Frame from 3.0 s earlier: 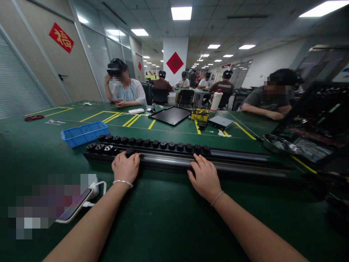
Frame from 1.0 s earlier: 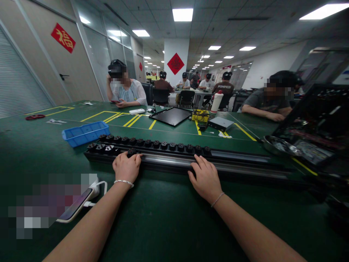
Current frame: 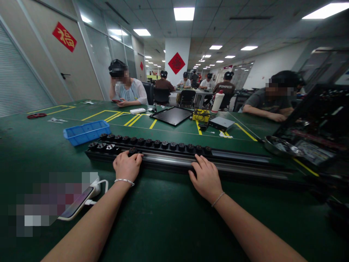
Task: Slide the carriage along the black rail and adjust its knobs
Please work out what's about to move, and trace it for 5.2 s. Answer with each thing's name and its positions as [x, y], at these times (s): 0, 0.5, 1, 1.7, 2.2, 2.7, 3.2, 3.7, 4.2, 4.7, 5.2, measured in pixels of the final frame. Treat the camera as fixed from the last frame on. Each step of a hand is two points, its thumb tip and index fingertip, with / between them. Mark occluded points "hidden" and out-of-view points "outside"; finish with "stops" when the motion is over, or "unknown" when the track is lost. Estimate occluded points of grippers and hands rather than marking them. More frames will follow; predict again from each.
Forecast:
left hand: [138, 156]/[140, 156] [138, 155]/[140, 156] [139, 156]/[140, 154] [140, 156]/[141, 152] [140, 156]/[141, 152] [140, 155]/[141, 153] [140, 156]/[141, 152] [140, 156]/[142, 148] [137, 155]/[129, 151] [137, 156]/[131, 154] [137, 155]/[132, 154]

